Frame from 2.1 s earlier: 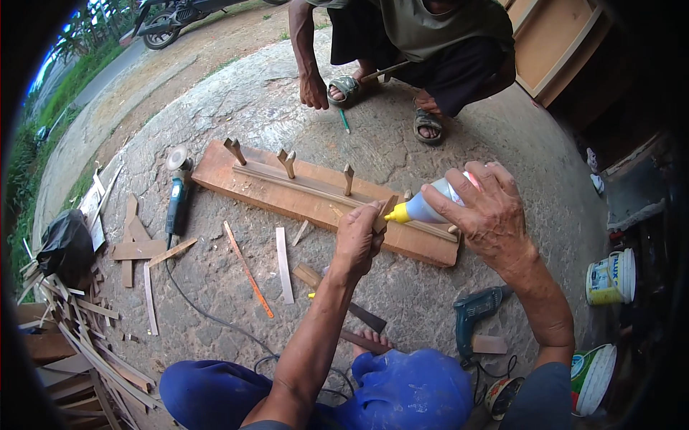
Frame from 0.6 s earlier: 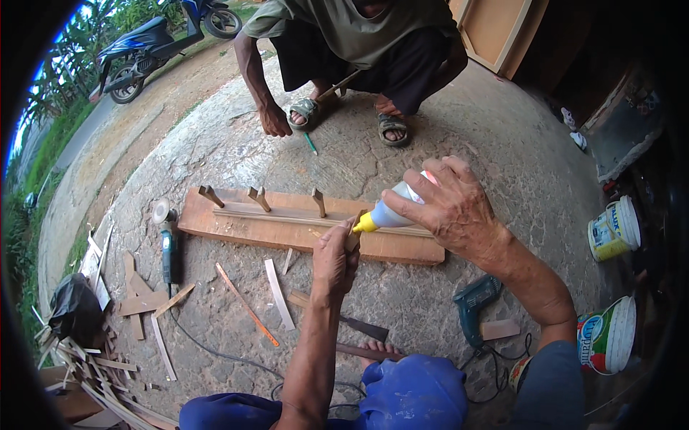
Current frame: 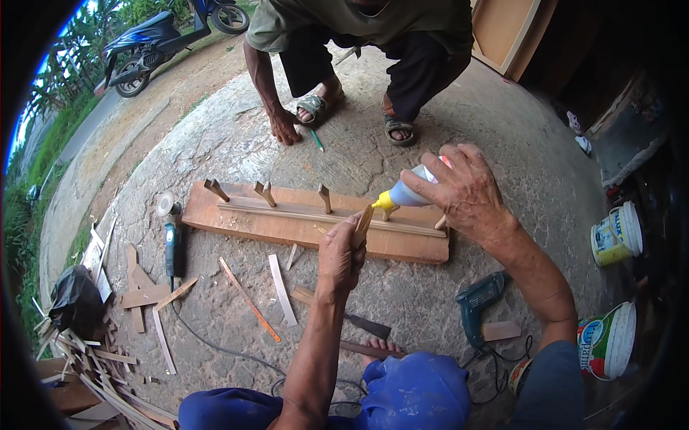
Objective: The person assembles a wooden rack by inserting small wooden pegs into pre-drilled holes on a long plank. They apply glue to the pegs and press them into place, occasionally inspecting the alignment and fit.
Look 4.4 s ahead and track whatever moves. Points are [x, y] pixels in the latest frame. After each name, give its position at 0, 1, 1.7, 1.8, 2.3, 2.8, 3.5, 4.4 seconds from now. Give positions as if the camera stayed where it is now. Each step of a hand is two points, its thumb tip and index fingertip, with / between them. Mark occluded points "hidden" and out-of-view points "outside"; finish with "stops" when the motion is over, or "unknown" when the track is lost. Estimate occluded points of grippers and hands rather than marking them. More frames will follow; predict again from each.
glue bottle with yellow cap: [413, 187] [407, 202] [406, 277] [405, 285] stops
small wooden prong piece: [363, 225] [358, 224] [304, 217] [306, 223] [332, 230] [317, 231] hidden hidden
forked wooden peg: [325, 198] [325, 198] [325, 198] [325, 198] [325, 198] [325, 198] [333, 197] [325, 165]
left hand: [352, 219]/[366, 215] [346, 217]/[362, 215] [298, 221]/[309, 219] [302, 225]/[312, 225] [325, 232]/[330, 221] [308, 232]/[316, 222] [317, 211]/[312, 217] [317, 211]/[318, 219]
right hand: [430, 184]/[413, 174] [436, 202]/[409, 186] [393, 294]/[412, 265] [393, 298]/[412, 274] [417, 315]/[434, 295] [337, 243]/[339, 224] [328, 201]/[333, 192] [315, 173]/[324, 164]

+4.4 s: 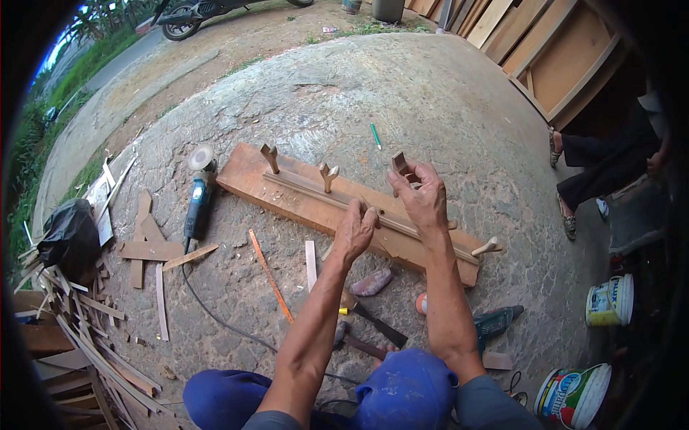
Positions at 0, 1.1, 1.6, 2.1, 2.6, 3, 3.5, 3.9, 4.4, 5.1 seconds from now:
forked wooden peg: [405, 170] [377, 198] [378, 199] [376, 200] [378, 198] [377, 199] [373, 202] [372, 203] [367, 222] [359, 229]
left hand: [372, 209]/[369, 217] [385, 201]/[389, 197] [390, 203]/[391, 200] [392, 206]/[394, 204] [391, 204]/[389, 204] [386, 204]/[387, 193] [385, 204]/[387, 196] [382, 202]/[387, 195] [355, 207]/[369, 193] [345, 217]/[355, 199]
right hand: [392, 174]/[400, 167] [414, 193]/[403, 191] [411, 194]/[403, 195] [410, 197]/[401, 197] [396, 226]/[397, 204] [396, 226]/[393, 202] [398, 227]/[395, 199] [397, 227]/[392, 200] [383, 258]/[395, 200] [382, 243]/[393, 228]

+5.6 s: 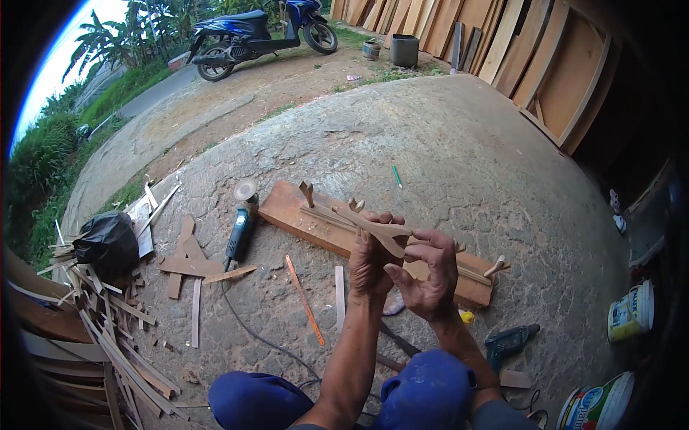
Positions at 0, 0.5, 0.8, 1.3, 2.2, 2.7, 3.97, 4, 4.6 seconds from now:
forked wooden peg: [376, 229] [385, 232] [387, 231] [392, 224] [394, 221] [398, 225] [329, 210] [309, 221] [251, 282]
left hand: [363, 233]/[372, 218] [373, 236]/[384, 223] [375, 235]/[386, 222] [391, 228]/[400, 217] [401, 227]/[399, 226] [404, 231]/[405, 234] [335, 222]/[335, 212] [317, 226]/[318, 216] [255, 282]/[252, 271]
right hand: [391, 267]/[412, 246] [400, 264]/[413, 245] [404, 259]/[415, 242] [407, 243]/[415, 221] [410, 246]/[418, 236] [414, 246]/[420, 238] [357, 231]/[351, 203] [343, 231]/[336, 201] [311, 246]/[302, 229]

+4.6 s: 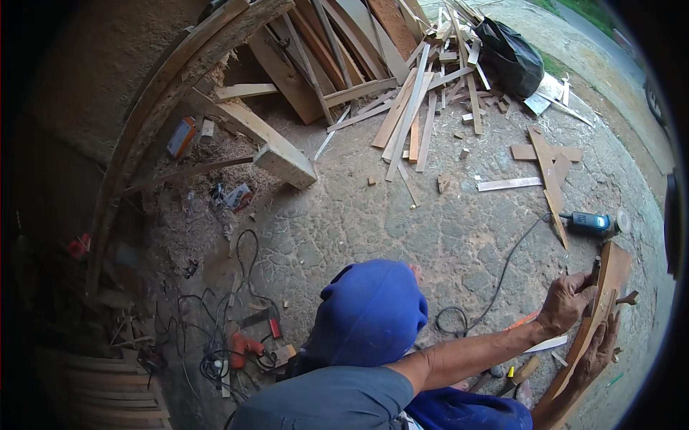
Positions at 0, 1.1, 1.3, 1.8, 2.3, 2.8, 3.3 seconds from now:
forked wooden peg: [593, 279] hidden hidden hidden [94, 202] [89, 194] [109, 199]
left hand: [595, 286]/[601, 279] [560, 224]/[560, 200] [488, 234]/[483, 236] [191, 225]/[188, 237] [88, 208]/[93, 209] [85, 191]/[93, 196] [105, 198]/[112, 200]
right hand: [604, 327]/[615, 312] [559, 245]/[563, 231] [522, 251]/[524, 238] [147, 171]/[160, 152] [103, 104]/[119, 95] [116, 106]/[123, 108] [161, 93]/[164, 94]

